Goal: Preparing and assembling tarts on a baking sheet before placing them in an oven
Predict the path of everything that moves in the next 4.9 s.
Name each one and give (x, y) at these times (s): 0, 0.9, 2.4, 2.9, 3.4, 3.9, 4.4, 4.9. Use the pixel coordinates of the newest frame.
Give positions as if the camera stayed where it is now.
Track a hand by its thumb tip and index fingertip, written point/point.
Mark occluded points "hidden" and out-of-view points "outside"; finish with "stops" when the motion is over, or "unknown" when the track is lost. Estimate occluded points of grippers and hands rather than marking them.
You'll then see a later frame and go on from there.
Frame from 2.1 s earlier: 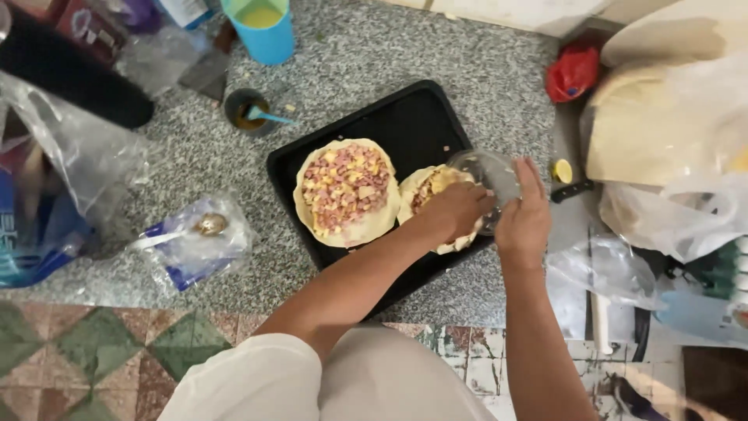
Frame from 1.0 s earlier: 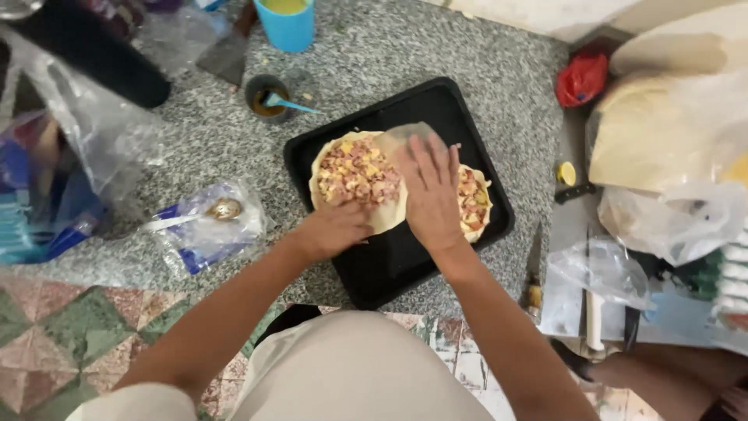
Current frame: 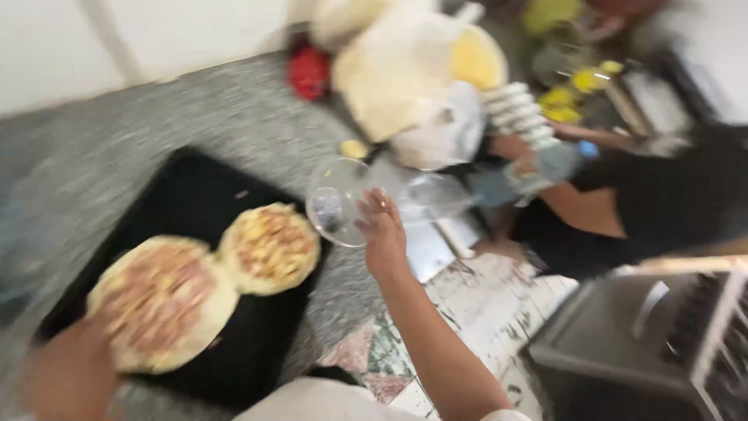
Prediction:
black baking tray: (187, 281) (217, 274) (212, 269) stops
clear plastic bowl: (344, 201) (399, 208) stops
larger tart with mostly ham filling: (161, 303) (167, 298) (212, 326) (208, 323) stops
smaller pleated ham and cheese tart: (270, 248) (277, 251) (231, 215) stops
left hand: (105, 342)/(115, 319) (77, 325)/(62, 306) (223, 268)/(218, 269) (213, 276)/(223, 255) (224, 271)/(227, 264) (231, 274)/(225, 273) (220, 334)/(227, 316) (189, 336)/(200, 322)
right hand: (377, 212)/(379, 192) (457, 246)/(462, 236) (246, 279)/(250, 261) (237, 279)/(242, 265) (231, 286)/(230, 273) (232, 284)/(239, 264) (245, 284)/(248, 273) (243, 286)/(244, 275)

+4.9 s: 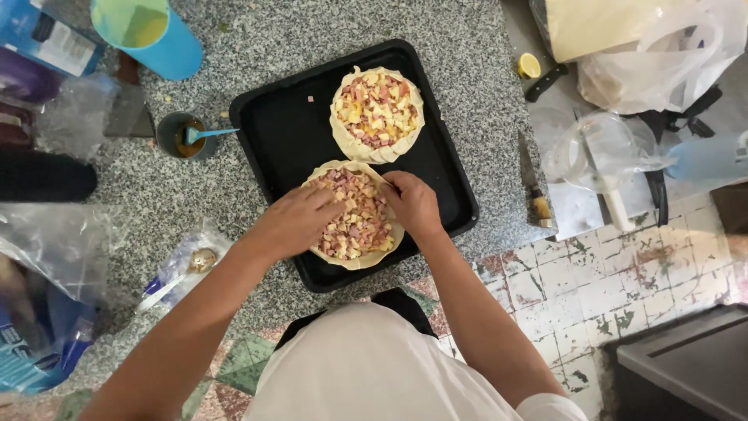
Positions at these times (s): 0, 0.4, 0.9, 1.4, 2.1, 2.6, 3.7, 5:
left hand: (332, 221)/(342, 211) (350, 206)/(364, 197) (358, 188)/(364, 179) (345, 161)/(353, 158) (347, 167)/(353, 162) (346, 173)/(357, 158) (384, 175)/(380, 173) (395, 187)/(389, 183)
right hand: (378, 188)/(381, 177) (378, 189)/(381, 180) (378, 187)/(382, 178) (374, 188)/(379, 166) (328, 216)/(324, 188) (400, 196)/(406, 171) (381, 200)/(383, 188) (399, 224)/(403, 209)

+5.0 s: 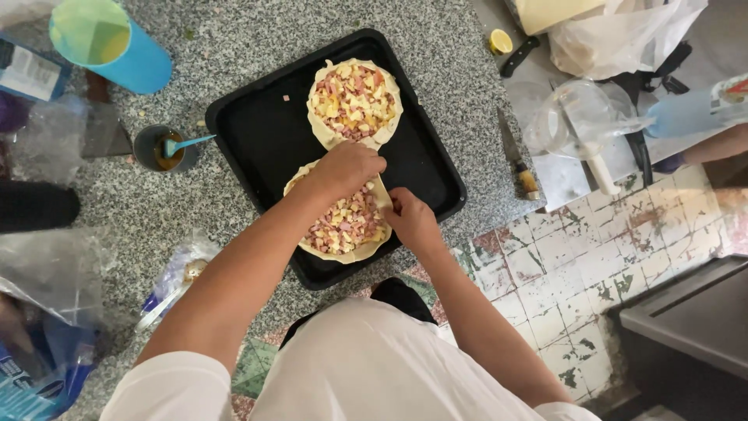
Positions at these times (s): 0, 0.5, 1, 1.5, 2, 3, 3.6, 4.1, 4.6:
black baking tray: (335, 158) (335, 158) (335, 158) (335, 158) (335, 158) (335, 158) (335, 158) (335, 163) (350, 172)
larger tart with mostly ham filling: (339, 209) (339, 207) (338, 209) (338, 209) (336, 209) (341, 210) (336, 209) (338, 210) (392, 203)
smaller pleated ham and cheese tart: (354, 105) (354, 105) (354, 105) (354, 105) (354, 105) (354, 105) (354, 105) (350, 108) (313, 133)
left hand: (378, 177)/(372, 174) (371, 185)/(370, 180) (371, 194)/(370, 192) (385, 187)/(374, 187) (377, 214)/(376, 209) (373, 179)/(374, 172) (363, 176)/(371, 173) (250, 185)/(240, 168) (333, 264)/(325, 258)
right hand: (385, 213)/(388, 198) (382, 218)/(389, 197) (377, 206)/(382, 195) (382, 217)/(388, 205) (384, 211)/(384, 202) (379, 200)/(381, 193) (368, 217)/(366, 200) (423, 227)/(462, 209) (452, 146)/(457, 117)

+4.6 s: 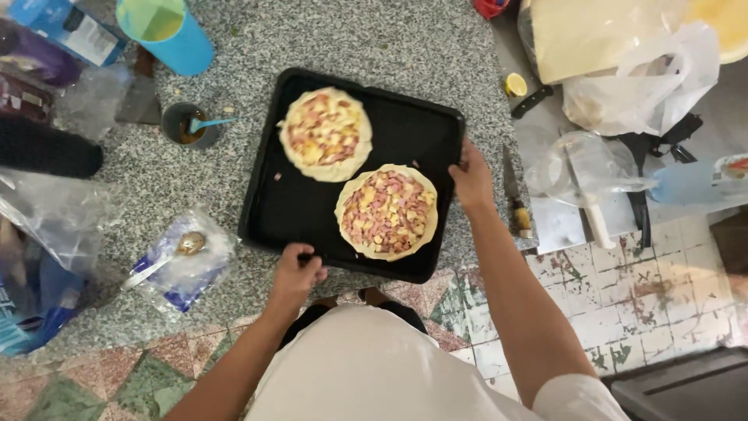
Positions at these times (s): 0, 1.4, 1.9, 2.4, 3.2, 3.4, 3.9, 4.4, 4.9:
left hand: (319, 259)/(313, 252) (406, 181)/(407, 178) (408, 175)/(404, 174) (425, 178)/(414, 177) (424, 181)/(421, 182) (426, 184)/(423, 185) (424, 188)/(422, 187) (432, 198)/(425, 193) (438, 207)/(433, 204)
right hand: (454, 168)/(463, 142) (414, 180)/(425, 173) (423, 198)/(433, 186) (431, 191)/(434, 189) (427, 201)/(429, 196) (425, 203)/(424, 197) (448, 197)/(448, 192) (429, 218)/(435, 214) (432, 218)/(438, 214)

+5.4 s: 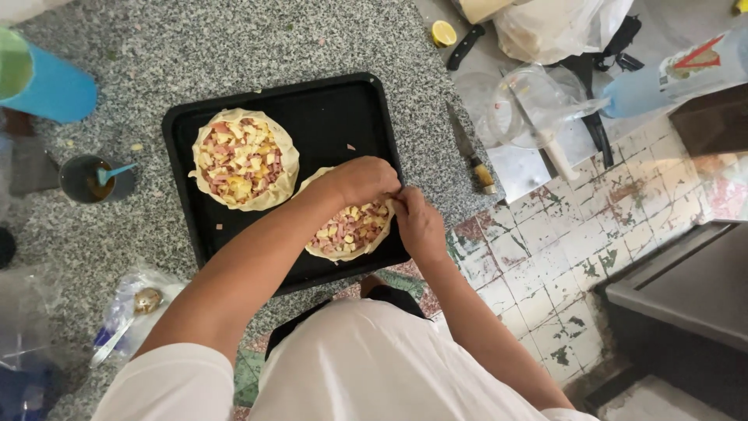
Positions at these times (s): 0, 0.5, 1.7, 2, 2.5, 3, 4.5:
left hand: (397, 194)/(392, 196) (360, 171)/(353, 172) (313, 182)/(313, 178) (319, 189)/(314, 178) (324, 261)/(321, 250) (320, 238)/(316, 225) (201, 166)/(192, 155)
right hand: (393, 203)/(403, 201) (366, 210)/(364, 194) (354, 187)/(341, 174) (351, 144)/(347, 146) (347, 267)/(343, 250) (350, 238)/(342, 230) (366, 223)/(354, 216)

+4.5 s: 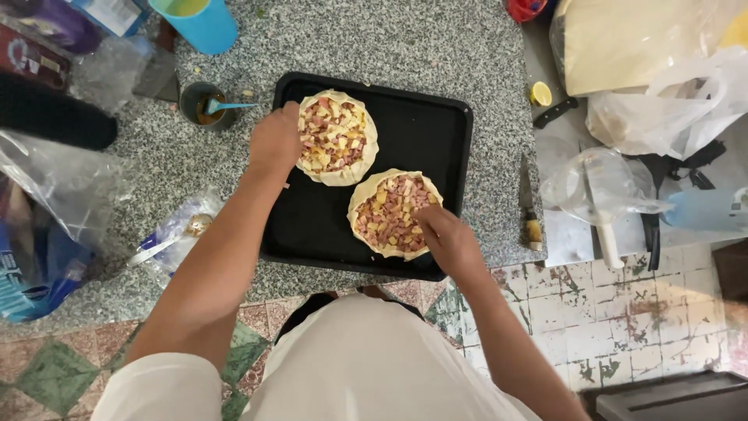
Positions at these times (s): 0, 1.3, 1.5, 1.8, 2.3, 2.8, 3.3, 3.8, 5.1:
left hand: (295, 126)/(292, 114) (326, 127)/(334, 117) (336, 132)/(337, 128) (332, 123)/(335, 116) (333, 128)/(342, 120) (318, 113)/(314, 110) (328, 116)/(333, 106) (322, 120)/(328, 112) (333, 103)/(333, 97)
right hand: (421, 228)/(413, 217) (445, 276)/(441, 272) (445, 277)/(441, 274) (446, 279)/(442, 275) (447, 283)/(442, 278) stops

